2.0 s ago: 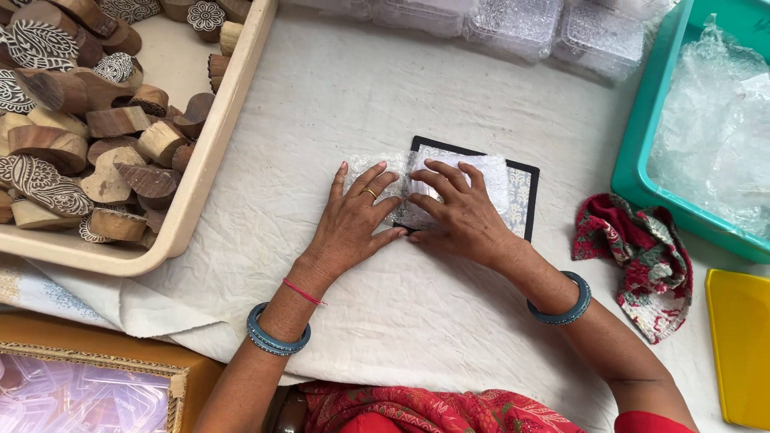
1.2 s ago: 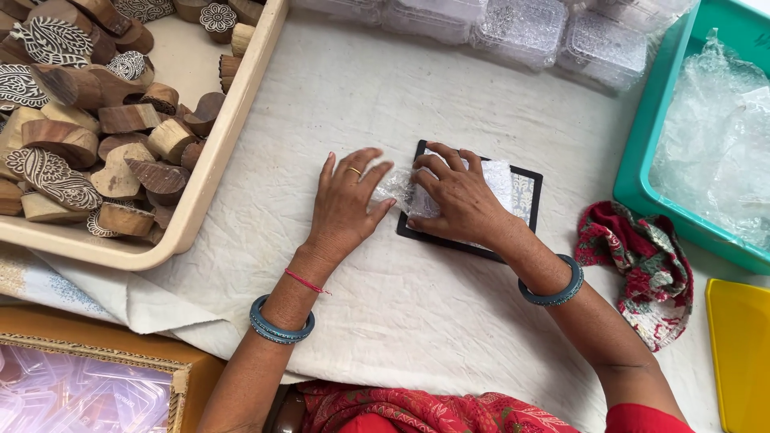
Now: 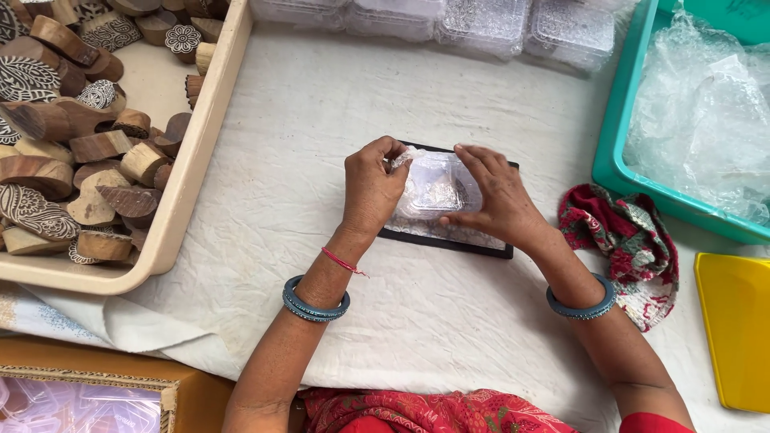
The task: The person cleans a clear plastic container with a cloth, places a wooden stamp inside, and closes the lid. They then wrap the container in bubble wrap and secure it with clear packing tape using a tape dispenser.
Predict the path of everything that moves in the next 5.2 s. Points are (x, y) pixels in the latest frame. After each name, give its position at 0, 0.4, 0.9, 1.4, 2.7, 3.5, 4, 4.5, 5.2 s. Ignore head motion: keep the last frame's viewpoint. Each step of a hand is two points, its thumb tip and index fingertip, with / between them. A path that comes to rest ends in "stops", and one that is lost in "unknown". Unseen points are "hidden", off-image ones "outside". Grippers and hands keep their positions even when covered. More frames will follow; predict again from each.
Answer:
clear plastic container in bubble wrap: (438, 185) (444, 187) (438, 187) (444, 187) (457, 195) (455, 197) (456, 195) (452, 191) (440, 193)
strip of clear tape: hidden hidden hidden hidden hidden outside outside (662, 316) (439, 183)
left hand: (411, 159)/(406, 158) (437, 149)/(419, 177) (373, 158)/(378, 148) (420, 194)/(420, 160) (429, 205)/(432, 176) stops
right hand: (441, 230)/(454, 152) (431, 230)/(445, 148) (433, 227)/(430, 179) (451, 195)/(449, 158) outside outside outside outside (443, 170)/(458, 173)

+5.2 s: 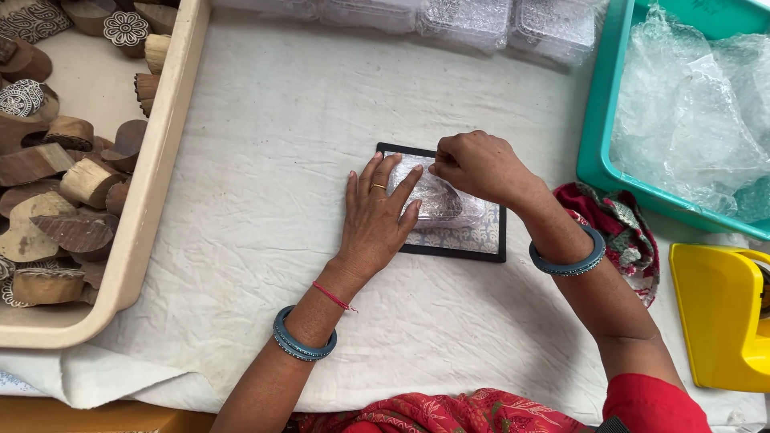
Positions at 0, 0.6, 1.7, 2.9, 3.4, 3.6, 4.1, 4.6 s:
clear plastic container in bubble wrap: (433, 195) (439, 197) (442, 190) (451, 194) (437, 197) (436, 197) (441, 195) (436, 191)
strip of clear tape: hidden hidden outside hidden (427, 200) (425, 201) (460, 191) hidden
left hand: (421, 205)/(422, 172) (419, 204)/(425, 174) (416, 206)/(407, 168) (428, 203)/(413, 160) (423, 207)/(406, 164) (422, 207)/(405, 163) (422, 206)/(406, 164) (398, 182)/(386, 165)
right hand: (434, 169)/(449, 171) (444, 173)/(466, 160) outside unknown

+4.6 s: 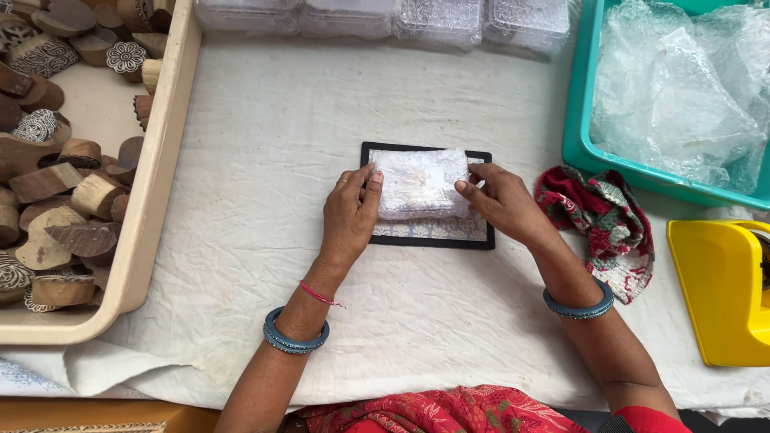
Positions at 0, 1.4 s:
left hand: (380, 177)/(371, 163) (392, 180)/(372, 143)
right hand: (459, 184)/(467, 172) (461, 214)/(469, 208)

